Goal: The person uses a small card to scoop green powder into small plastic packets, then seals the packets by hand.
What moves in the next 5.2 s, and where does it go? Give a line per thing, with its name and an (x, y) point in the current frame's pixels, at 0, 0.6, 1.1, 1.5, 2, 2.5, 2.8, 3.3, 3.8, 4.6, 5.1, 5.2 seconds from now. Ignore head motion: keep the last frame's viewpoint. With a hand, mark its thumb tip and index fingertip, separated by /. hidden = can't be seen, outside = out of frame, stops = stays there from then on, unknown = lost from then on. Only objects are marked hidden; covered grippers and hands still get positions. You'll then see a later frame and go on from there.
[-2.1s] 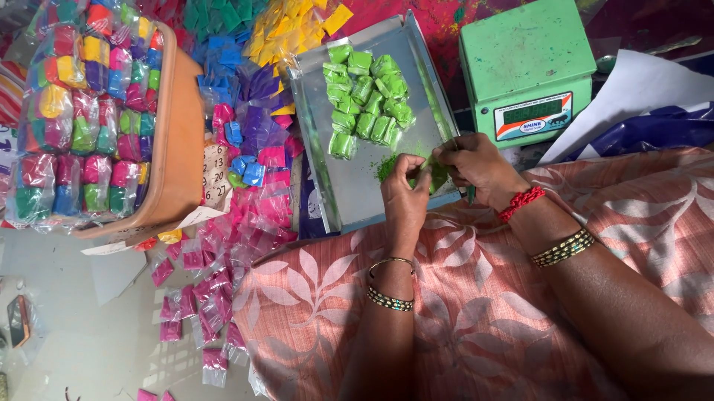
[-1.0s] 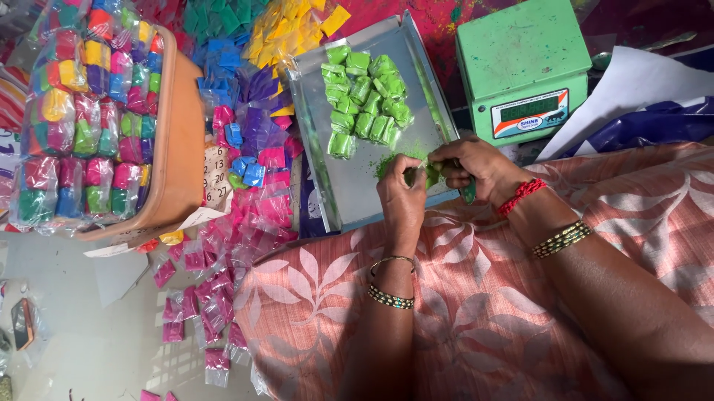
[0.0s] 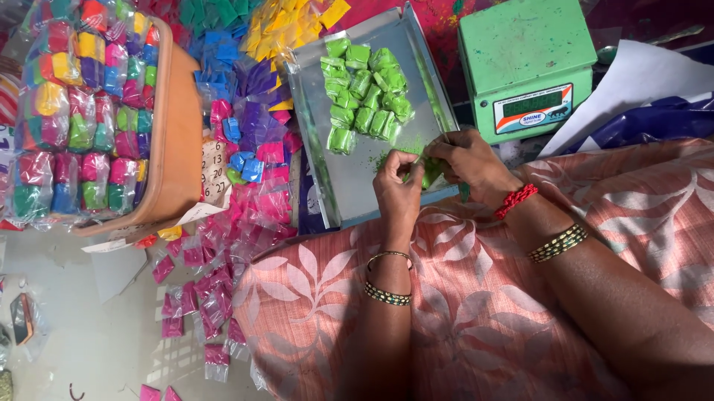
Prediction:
small clear plastic packet of green powder: (430, 172) (426, 175) (428, 178) (429, 179) (427, 179) (430, 176) (423, 176) (416, 185) (406, 197) (414, 193) stops
small thin metal scoop: (442, 133) (442, 138) (438, 137) (435, 136) (432, 136) (438, 138) (442, 139) (406, 166) (397, 180) (413, 167) stops
left hand: (420, 162)/(417, 160) (422, 161)/(418, 161) (422, 165)/(417, 163) (423, 165)/(420, 162) (420, 165)/(417, 162) (421, 167)/(417, 162) (413, 162)/(407, 158) (408, 168)/(399, 151) (404, 176)/(410, 158) (407, 173)/(410, 166) stops
right hand: (428, 149)/(428, 155) (429, 152)/(429, 160) (429, 150)/(426, 163) (430, 151)/(429, 161) (427, 154)/(428, 167) (429, 150)/(431, 157) (427, 156)/(428, 156) (423, 172)/(423, 164) (411, 191)/(413, 180) (414, 181)/(418, 167) stops

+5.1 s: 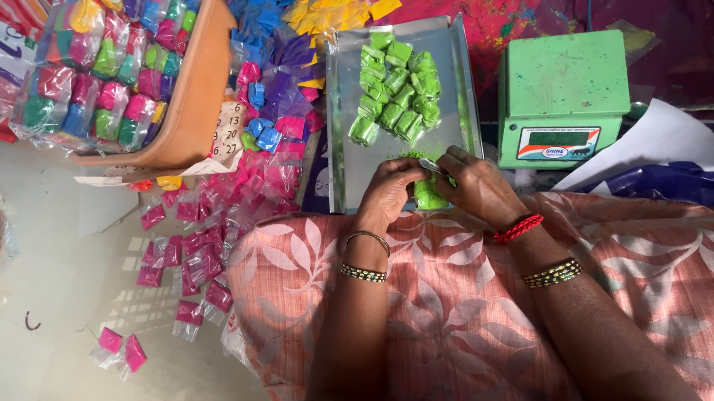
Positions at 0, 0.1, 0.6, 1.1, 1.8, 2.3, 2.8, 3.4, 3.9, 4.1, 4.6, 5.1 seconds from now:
small clear plastic packet of green powder: (430, 192) (429, 191) (428, 190) (431, 188) (423, 174) (425, 177) (424, 178) (428, 174) (433, 173) (424, 175) stops
small thin metal scoop: (431, 167) (432, 165) (431, 163) (429, 160) (436, 162) (436, 163) (438, 161) (440, 151) (444, 145) (444, 158) (443, 165) (442, 159)
left hand: (425, 172)/(425, 167) (425, 171)/(425, 167) (426, 171)/(427, 163) (428, 171)/(428, 163) (413, 161)/(409, 153) (419, 160)/(417, 153) (422, 161)/(420, 153) stops
right hand: (436, 180)/(441, 167) (437, 180)/(441, 166) (434, 177)/(440, 166) (435, 175)/(443, 166) (441, 174)/(444, 169) (437, 174)/(449, 167) (439, 171)/(450, 165) (439, 166)/(446, 168) (448, 154)/(451, 161) (440, 166)/(447, 167) stops

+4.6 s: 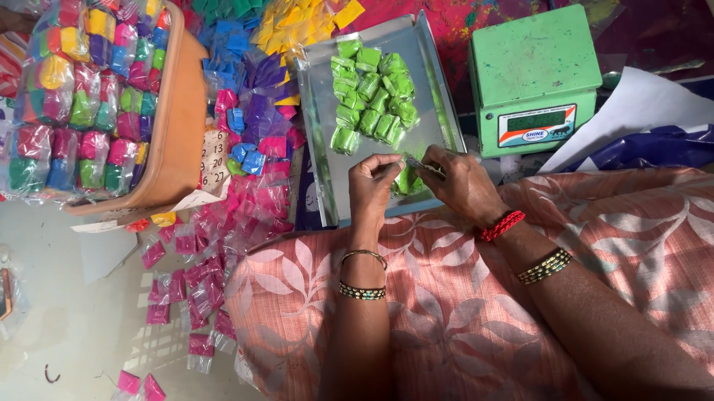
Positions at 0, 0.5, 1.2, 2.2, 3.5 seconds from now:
small clear plastic packet of green powder: (407, 178) (408, 178) (411, 177) (410, 189) (418, 194)
left hand: (403, 164)/(401, 156) (404, 163)/(402, 155) (403, 162)/(403, 153) (409, 173)/(410, 161) (411, 177)/(412, 169)

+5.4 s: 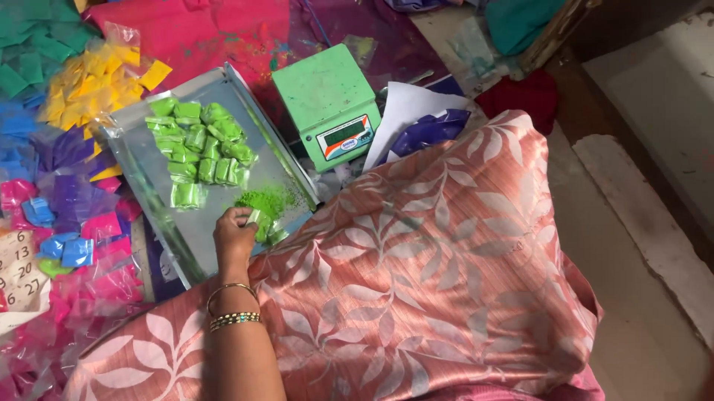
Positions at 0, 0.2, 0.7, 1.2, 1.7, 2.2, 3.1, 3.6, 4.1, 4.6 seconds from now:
small clear plastic packet of green powder: (259, 226) (259, 225) (261, 222) (258, 225) (246, 218) (255, 210) (256, 211) (259, 212) stops
small thin metal scoop: hidden hidden hidden hidden (265, 158) (253, 180) (250, 184) (251, 184) (250, 181) (260, 172)
left hand: (257, 226)/(250, 211) (255, 220)/(247, 209) (256, 217)/(249, 208) (244, 217)/(241, 214) (231, 214)/(220, 200) (250, 211)/(239, 198) (243, 204)/(242, 200) (255, 214)/(249, 204) (256, 213)/(255, 210) (252, 204)/(254, 204)

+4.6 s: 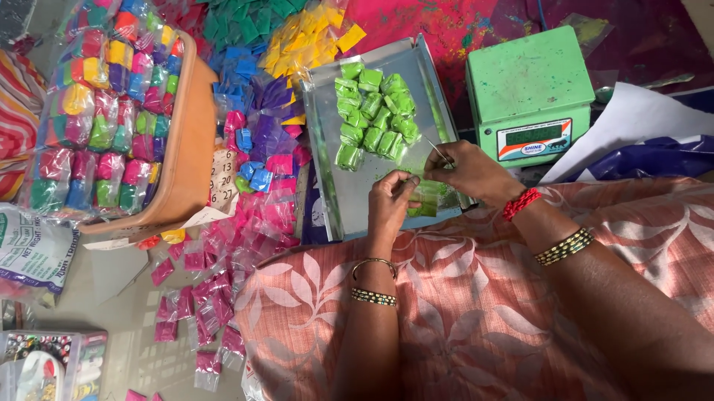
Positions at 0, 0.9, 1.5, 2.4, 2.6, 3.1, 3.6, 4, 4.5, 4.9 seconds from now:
small clear plastic packet of green powder: (425, 196) (427, 194) (428, 194) (418, 191) (418, 190) (416, 183) (413, 176) (412, 173) (408, 175) (396, 181)
small thin metal scoop: (440, 154) (434, 152) (434, 155) (420, 164) (424, 161) (421, 166) (430, 151) (440, 147) (442, 145) (443, 160)
left hand: (417, 180)/(419, 181) (420, 182)/(422, 179) (419, 184)/(418, 185) (415, 182)/(411, 186) (416, 184)/(412, 187) (413, 180)/(416, 182) (395, 180)/(398, 169) (398, 184)/(401, 181) (390, 185)/(392, 182) (365, 186)/(368, 185)
right hand: (429, 178)/(431, 174) (429, 180)/(431, 169) (430, 186)/(431, 173) (429, 183)/(425, 162) (429, 182)/(424, 158) (430, 186)/(428, 175) (427, 166)/(426, 148) (425, 158)/(432, 143) (427, 157)/(433, 149) (427, 179)/(429, 178)

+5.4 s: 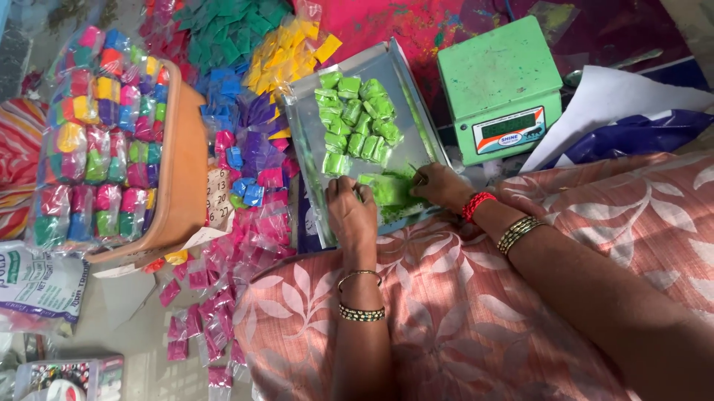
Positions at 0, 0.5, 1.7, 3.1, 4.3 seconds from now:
small clear plastic packet of green powder: (385, 188) (377, 191) (363, 185) (374, 188) (371, 193)
small thin metal scoop: (416, 172) (432, 159) (374, 178) (384, 173) (389, 173)
right hand: (414, 190)/(418, 183) (425, 166)/(427, 164) (373, 190)/(374, 182) (382, 188)/(381, 182) (389, 188)/(386, 185)

